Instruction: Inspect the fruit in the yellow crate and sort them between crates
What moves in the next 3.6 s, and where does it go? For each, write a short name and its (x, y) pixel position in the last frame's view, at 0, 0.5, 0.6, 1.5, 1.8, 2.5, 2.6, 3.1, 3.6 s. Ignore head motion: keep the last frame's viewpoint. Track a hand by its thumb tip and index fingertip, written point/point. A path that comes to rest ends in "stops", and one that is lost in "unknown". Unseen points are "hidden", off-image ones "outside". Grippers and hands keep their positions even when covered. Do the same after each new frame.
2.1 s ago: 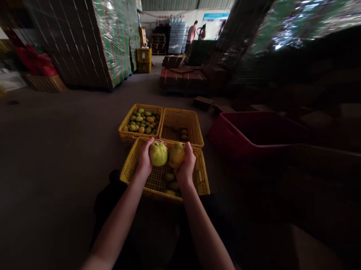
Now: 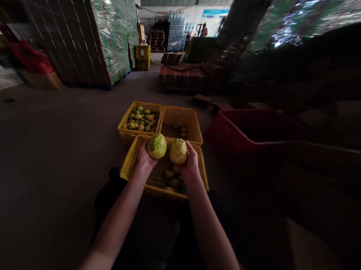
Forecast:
right hand: (184, 140)/(179, 141) (186, 141)/(182, 143) (186, 142)/(180, 143) (181, 141)/(177, 142) (180, 142)/(176, 144) (184, 140)/(178, 141) (183, 141)/(176, 142) (183, 138)/(181, 138) (192, 138)/(183, 134)

